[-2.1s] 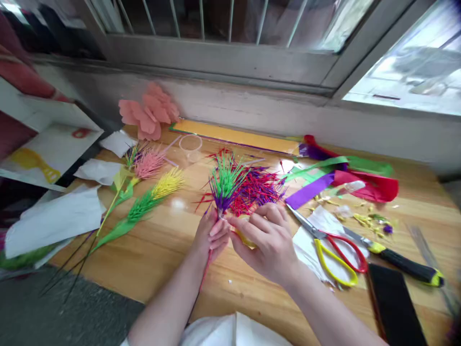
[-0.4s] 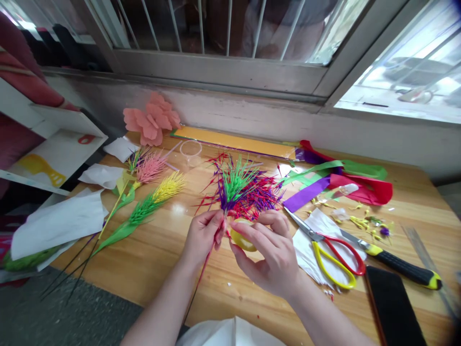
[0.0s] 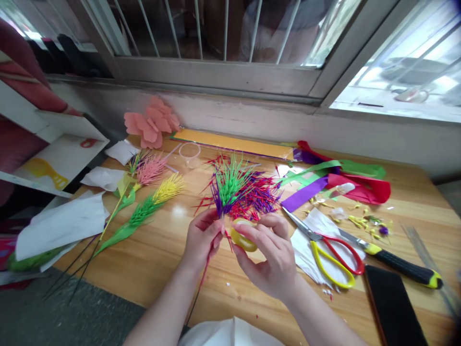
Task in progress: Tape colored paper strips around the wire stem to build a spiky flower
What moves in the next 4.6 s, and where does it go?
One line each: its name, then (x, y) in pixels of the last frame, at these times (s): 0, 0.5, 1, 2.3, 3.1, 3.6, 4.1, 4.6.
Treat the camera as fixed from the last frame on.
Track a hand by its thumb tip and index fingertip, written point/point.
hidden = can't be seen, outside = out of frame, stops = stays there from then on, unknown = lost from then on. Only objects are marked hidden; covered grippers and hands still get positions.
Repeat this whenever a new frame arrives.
green and purple spiky paper flower on wire stem: (224, 202) (231, 202) (230, 201) (211, 199) (225, 200) (231, 201) (230, 201) (235, 202)
yellowish tape roll: (245, 235) (245, 237) (245, 234) (191, 216) (208, 210) (215, 212) (214, 212) (218, 216)
left hand: (222, 219)/(222, 212) (226, 214)/(226, 231) (229, 214)/(228, 225) (210, 212)/(211, 210) (224, 216)/(223, 215) (229, 216)/(230, 218) (227, 215)/(230, 217) (233, 218)/(235, 220)
right hand: (239, 243)/(236, 230) (241, 247)/(243, 237) (243, 247)/(245, 235) (220, 222)/(218, 205) (274, 209)/(272, 209) (272, 210)/(273, 214) (281, 207)/(277, 205) (271, 207)/(261, 208)

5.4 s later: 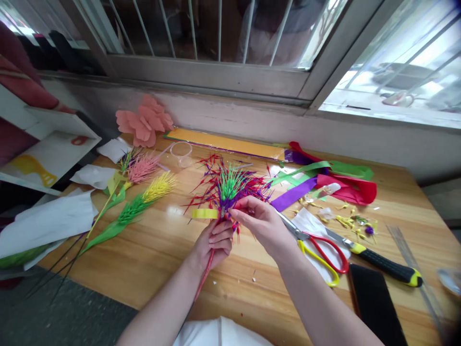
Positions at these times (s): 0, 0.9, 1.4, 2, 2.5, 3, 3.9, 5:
green and purple spiky paper flower on wire stem: (226, 201) (222, 200) (222, 201) (215, 202) (219, 205) (221, 206) (221, 202) (223, 202)
yellowish tape roll: (205, 213) (205, 215) (207, 220) (214, 232) (230, 232) (239, 235) (226, 241) (215, 228)
thin twisted purple paper strip: (234, 203) (220, 205) hidden hidden hidden hidden hidden hidden
left hand: (222, 215)/(221, 218) (219, 215)/(218, 225) (218, 209)/(216, 232) (216, 216)/(216, 224) (212, 214)/(215, 231) (215, 221)/(214, 228) (216, 215)/(221, 227) (225, 219)/(224, 223)
right hand: (230, 210)/(234, 211) (223, 207)/(224, 209) (223, 215)/(221, 214) (225, 242)/(220, 239) (242, 243)/(234, 235) (249, 247)/(239, 239) (229, 253)/(227, 240) (220, 240)/(209, 233)

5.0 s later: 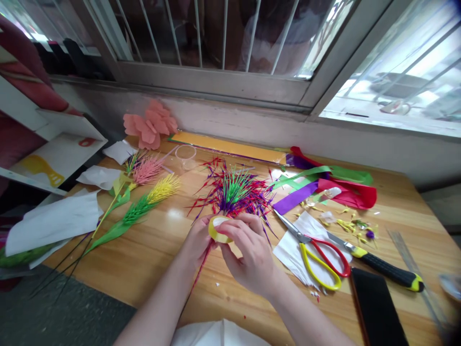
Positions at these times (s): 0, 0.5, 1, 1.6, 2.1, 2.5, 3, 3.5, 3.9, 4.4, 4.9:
green and purple spiky paper flower on wire stem: (228, 204) (221, 203) (222, 203) (226, 205) (234, 205) (236, 206) (239, 202) (225, 197) (234, 199) (242, 203) (243, 201)
yellowish tape roll: (221, 229) (208, 229) (206, 225) (217, 222) (223, 224) (215, 217) (231, 223) (207, 211) (215, 209) (224, 212) (225, 214)
thin twisted purple paper strip: hidden hidden hidden hidden hidden (270, 194) (265, 191) (269, 183) (270, 182) (264, 196) (245, 199)
left hand: (230, 221)/(229, 225) (220, 226)/(215, 222) (224, 224)/(216, 223) (228, 223)/(223, 220) (232, 220)/(228, 215) (229, 219)/(227, 212) (238, 219)/(237, 212) (226, 211)/(221, 207) (231, 210)/(230, 211) (238, 214)/(242, 215) (239, 215)/(243, 216)
right hand: (226, 241)/(216, 233) (226, 249)/(238, 219) (246, 219)/(243, 216) (251, 218)/(247, 212) (270, 211)/(266, 221) (271, 198)/(269, 199) (266, 193)/(265, 195) (269, 191)/(270, 190) (279, 190)/(274, 184) (262, 202)/(263, 202) (244, 201)/(245, 201)

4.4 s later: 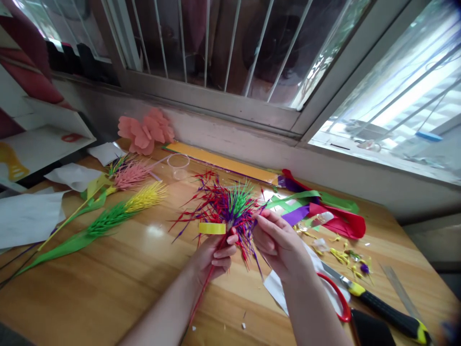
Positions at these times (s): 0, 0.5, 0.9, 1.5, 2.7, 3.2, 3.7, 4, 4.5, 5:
yellowish tape roll: (212, 228) (213, 230) (212, 230) (209, 229) (207, 228) (218, 233) (233, 241) (267, 252) (257, 246) (258, 244)
thin twisted purple paper strip: (259, 210) (238, 214) (235, 215) (233, 217) (230, 217) hidden hidden hidden hidden hidden
right hand: (257, 217)/(258, 218) (236, 215)/(237, 217) (235, 217)/(237, 215) (234, 219)/(239, 219) (232, 218)/(237, 220) (221, 236)/(229, 216) (232, 252)/(225, 233) (251, 251)/(255, 236) (245, 241)/(240, 233) (246, 237)/(238, 231)

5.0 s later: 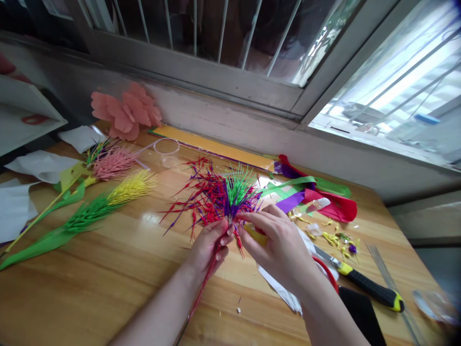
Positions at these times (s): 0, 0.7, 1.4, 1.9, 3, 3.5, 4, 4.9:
green and purple spiky paper flower on wire stem: (233, 209) (235, 210) (229, 209) (229, 208) (231, 200) (234, 197) (245, 187) (245, 178)
yellowish tape roll: (256, 235) (254, 236) (252, 245) (252, 247) (248, 250) (251, 239) (264, 237) (267, 221)
left hand: (229, 220)/(229, 229) (233, 222)/(231, 240) (225, 223)/(221, 246) (225, 225)/(221, 229) (227, 215)/(223, 236) (229, 216)/(227, 240) (242, 201)/(234, 204) (248, 193)/(245, 203)
right hand: (242, 229)/(234, 222) (242, 228)/(238, 229) (238, 239)/(240, 229) (241, 245)/(238, 235) (235, 247)/(235, 231) (238, 240)/(239, 225) (251, 247)/(268, 219) (263, 235)/(278, 212)

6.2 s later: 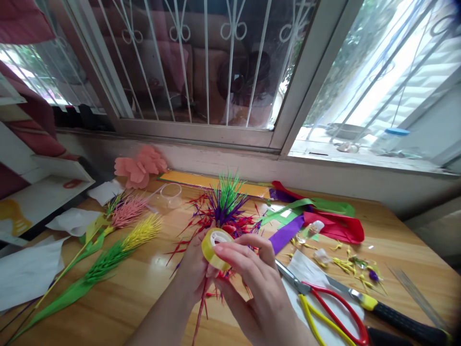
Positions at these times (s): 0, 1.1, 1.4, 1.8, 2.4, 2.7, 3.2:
yellowish tape roll: (218, 249) (230, 252) (233, 248) (237, 247) (246, 255) (245, 252) (241, 254)
left hand: (227, 235)/(222, 245) (222, 225)/(222, 241) (221, 224)/(221, 241) (222, 224)/(218, 238) (220, 227)/(216, 242) (222, 226)/(221, 252) (221, 229)/(215, 238)
right hand: (227, 276)/(217, 252) (232, 275)/(230, 250) (231, 265)/(231, 244) (237, 260)/(237, 240) (242, 260)/(242, 242) stops

